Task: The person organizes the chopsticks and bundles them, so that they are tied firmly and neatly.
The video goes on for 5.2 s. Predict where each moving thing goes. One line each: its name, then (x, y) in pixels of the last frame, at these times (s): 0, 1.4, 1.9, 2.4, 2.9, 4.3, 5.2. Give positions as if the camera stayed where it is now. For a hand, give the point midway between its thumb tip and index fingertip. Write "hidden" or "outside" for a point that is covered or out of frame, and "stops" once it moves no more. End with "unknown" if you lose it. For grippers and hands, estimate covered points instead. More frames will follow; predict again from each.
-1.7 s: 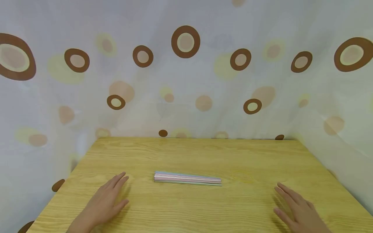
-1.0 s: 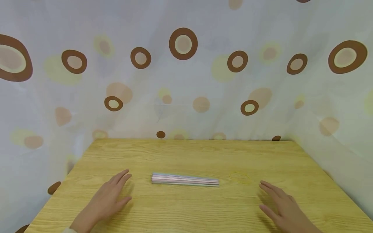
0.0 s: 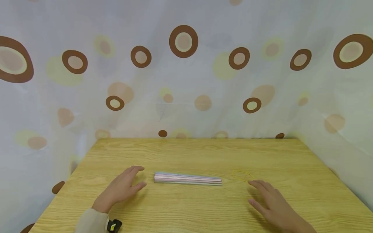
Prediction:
left hand: (151, 172) (164, 171) (166, 169) (167, 170) (171, 175) (169, 178) (170, 179)
right hand: (250, 187) (236, 178) (230, 173) (225, 173) (218, 173) (217, 179) (218, 179)

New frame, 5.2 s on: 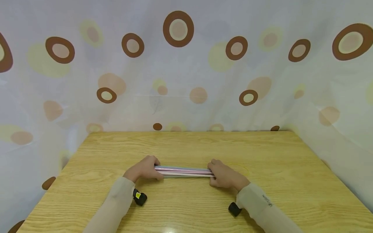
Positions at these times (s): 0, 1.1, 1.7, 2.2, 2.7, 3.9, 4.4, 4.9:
bundle of pastel chopsticks: (184, 172) (184, 172) (184, 170) (185, 170) (186, 169) (185, 165) (187, 164) (187, 163)
left hand: (165, 173) (166, 172) (166, 172) (166, 174) (167, 172) (173, 171) (176, 172) (173, 168)
right hand: (214, 173) (215, 173) (213, 171) (213, 170) (209, 169) (206, 155) (208, 148) (208, 148)

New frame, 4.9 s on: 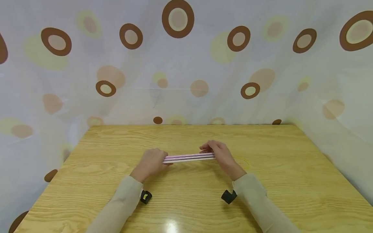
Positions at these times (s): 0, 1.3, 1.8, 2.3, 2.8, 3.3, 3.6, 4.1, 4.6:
right hand: (208, 142) (214, 145) (216, 142) (215, 142) (218, 143) (221, 145) (224, 146) (227, 146) (235, 149)

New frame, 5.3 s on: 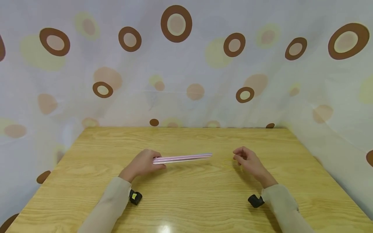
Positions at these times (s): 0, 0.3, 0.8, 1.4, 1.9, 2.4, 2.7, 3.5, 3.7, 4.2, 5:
right hand: (236, 153) (237, 153) (241, 154) (240, 161) (240, 162) (242, 161) (243, 157) (239, 150) (239, 150) (238, 151) (231, 155)

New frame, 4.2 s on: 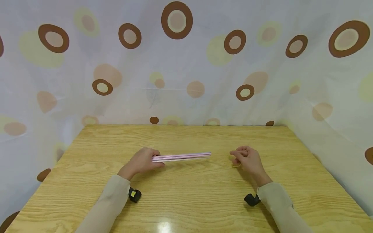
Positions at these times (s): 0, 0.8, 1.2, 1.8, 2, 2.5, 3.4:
yellow rubber band: (235, 160) (230, 161) (227, 159) (222, 158) (220, 158) (215, 158) (210, 158)
right hand: (238, 149) (231, 152) (228, 150) (223, 150) (221, 150) (217, 150) (212, 151)

